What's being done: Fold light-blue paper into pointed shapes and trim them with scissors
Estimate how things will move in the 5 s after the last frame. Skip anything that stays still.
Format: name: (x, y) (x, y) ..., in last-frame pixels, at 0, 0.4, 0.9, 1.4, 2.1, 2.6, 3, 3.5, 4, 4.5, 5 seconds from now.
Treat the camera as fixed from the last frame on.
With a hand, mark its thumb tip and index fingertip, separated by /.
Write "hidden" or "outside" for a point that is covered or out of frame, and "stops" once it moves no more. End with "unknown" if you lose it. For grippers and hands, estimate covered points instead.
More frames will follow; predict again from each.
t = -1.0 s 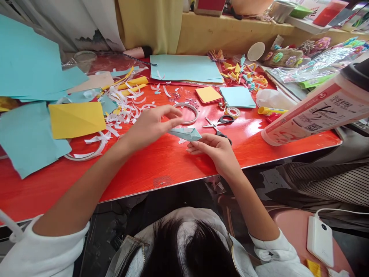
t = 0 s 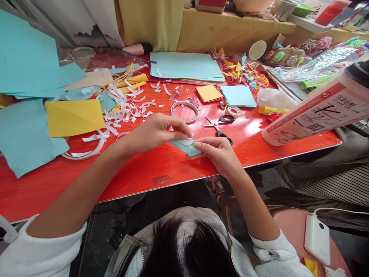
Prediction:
pointed light-blue folded paper: (188, 146) (188, 140) (196, 144) (197, 144) (197, 143) (195, 140) (194, 146) (178, 169) (184, 156) (192, 124) (202, 129)
left hand: (188, 137)/(190, 139) (188, 119)/(187, 121) (195, 140)/(196, 139) (197, 140)/(196, 139) (195, 136)/(193, 140) (192, 128)/(196, 126) (196, 139)/(192, 139) (192, 129)/(197, 125) (182, 152)/(191, 138) (182, 132)/(188, 127) (192, 142)/(194, 137)
right hand: (194, 145)/(187, 144) (197, 139)/(190, 141) (200, 142)/(194, 140) (201, 142)/(192, 140) (201, 143)/(193, 139) (202, 139)/(197, 137) (198, 141)/(191, 140) (194, 140)/(190, 136) (186, 151)/(182, 137) (206, 130)/(202, 126) (204, 135)/(197, 128)

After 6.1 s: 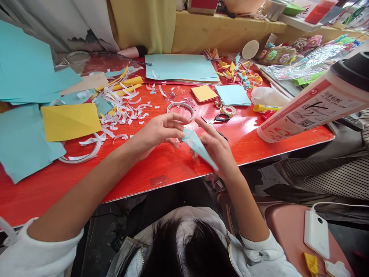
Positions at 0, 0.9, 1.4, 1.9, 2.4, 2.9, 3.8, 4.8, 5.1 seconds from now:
pointed light-blue folded paper: (198, 146) (202, 132) (201, 135) (201, 135) (198, 115) (194, 131) (202, 140) (189, 136) (186, 136)
left hand: (187, 135)/(190, 123) (188, 131)/(190, 128) (188, 140)/(189, 138) (188, 141)/(189, 138) (186, 128)/(188, 126) (188, 138)/(187, 134) (184, 130)/(192, 119) (179, 130)/(181, 121) (175, 123)/(182, 124)
right hand: (203, 133)/(194, 118) (199, 136)/(191, 139) (195, 138)/(189, 140) (196, 139)/(189, 141) (198, 136)/(190, 142) (197, 133)/(185, 146) (197, 141)/(192, 137) (212, 132)/(190, 133) (190, 144)/(187, 147)

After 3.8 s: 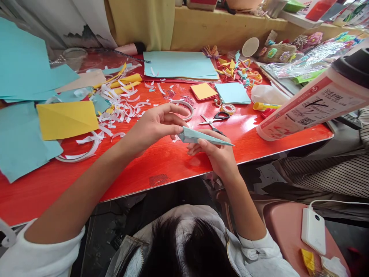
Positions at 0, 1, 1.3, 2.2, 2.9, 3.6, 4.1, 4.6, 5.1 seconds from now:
pointed light-blue folded paper: (202, 138) (188, 134) (185, 134) (193, 132) (193, 134) stops
left hand: (183, 128)/(191, 117) (178, 128)/(180, 119) (175, 121)/(181, 122) (185, 140)/(187, 138) (184, 140)/(187, 142) (184, 140)/(188, 142) (185, 145)/(185, 146) (185, 141)/(186, 139) (186, 144)/(184, 142)
right hand: (196, 139)/(192, 135) (212, 130)/(189, 131) (189, 142)/(186, 145) (194, 140)/(191, 142) (195, 141)/(190, 143) (194, 141)/(190, 143) (194, 142)/(191, 145) stops

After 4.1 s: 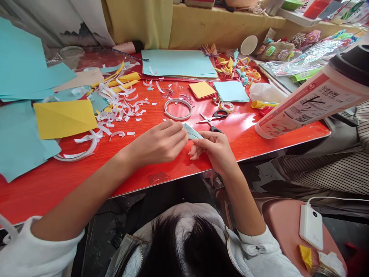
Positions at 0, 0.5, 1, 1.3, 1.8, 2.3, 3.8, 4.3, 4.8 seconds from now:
pointed light-blue folded paper: (192, 132) (192, 133) (192, 134) (192, 135) (192, 135) (192, 136) (189, 130) (185, 134) (181, 136)
left hand: (184, 143)/(184, 144) (184, 139)/(185, 137) (184, 142)/(183, 140) (183, 144)/(183, 140) (182, 142)/(183, 138) (184, 141)/(184, 142) (143, 95)/(139, 84) (174, 122)/(175, 127) (168, 123)/(168, 127)
right hand: (192, 139)/(190, 143) (193, 140)/(189, 143) (193, 142)/(191, 145) (192, 142)/(191, 145) (193, 141)/(189, 144) (192, 142)/(190, 145) (194, 139)/(191, 115) (191, 145)/(185, 120) (191, 151)/(187, 118)

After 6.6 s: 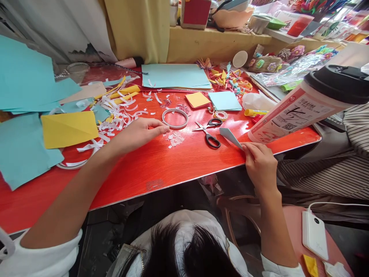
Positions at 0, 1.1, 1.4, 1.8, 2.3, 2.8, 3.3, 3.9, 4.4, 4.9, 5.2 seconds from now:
small light-blue square paper sheet: hidden (219, 98) (224, 90) (153, 82) (154, 109) (154, 115) (149, 121) (155, 122) (154, 123) stops
left hand: (170, 128)/(168, 133) (172, 132)/(169, 140) (170, 130)/(168, 138) (141, 92)/(139, 80) (141, 101)/(142, 98) (141, 93)/(153, 89) (146, 101)/(148, 106) (146, 101)/(151, 108) (148, 103)/(149, 109) (147, 102)/(145, 113) (147, 103)/(143, 115)
right hand: (244, 148)/(239, 144) (212, 106)/(218, 95) (223, 92)/(222, 92) (162, 62)/(154, 77) (163, 94)/(162, 103) (164, 95)/(167, 108) (147, 109)/(151, 117) (155, 103)/(162, 117) (154, 102)/(164, 117) (156, 102)/(161, 114) (156, 102)/(162, 115)

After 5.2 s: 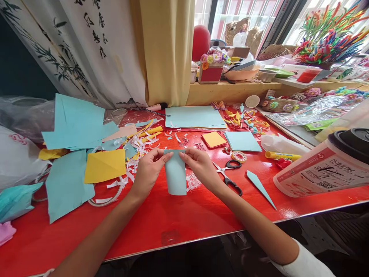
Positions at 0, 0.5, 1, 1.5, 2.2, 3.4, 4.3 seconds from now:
small light-blue square paper sheet: (175, 172) (176, 174) (178, 183) (191, 166) (172, 144) (177, 165) (177, 172)
left hand: (173, 153)/(167, 161) (174, 153)/(170, 161) (183, 164)/(176, 172) (186, 167)/(181, 177) (174, 152)/(172, 156) (176, 154)/(177, 156) (172, 155)/(172, 161)
right hand: (180, 152)/(184, 162) (179, 154)/(180, 159) (175, 158)/(178, 161) (195, 140)/(199, 149) (183, 145)/(180, 154) (179, 153)/(180, 158) (179, 157)/(182, 163)

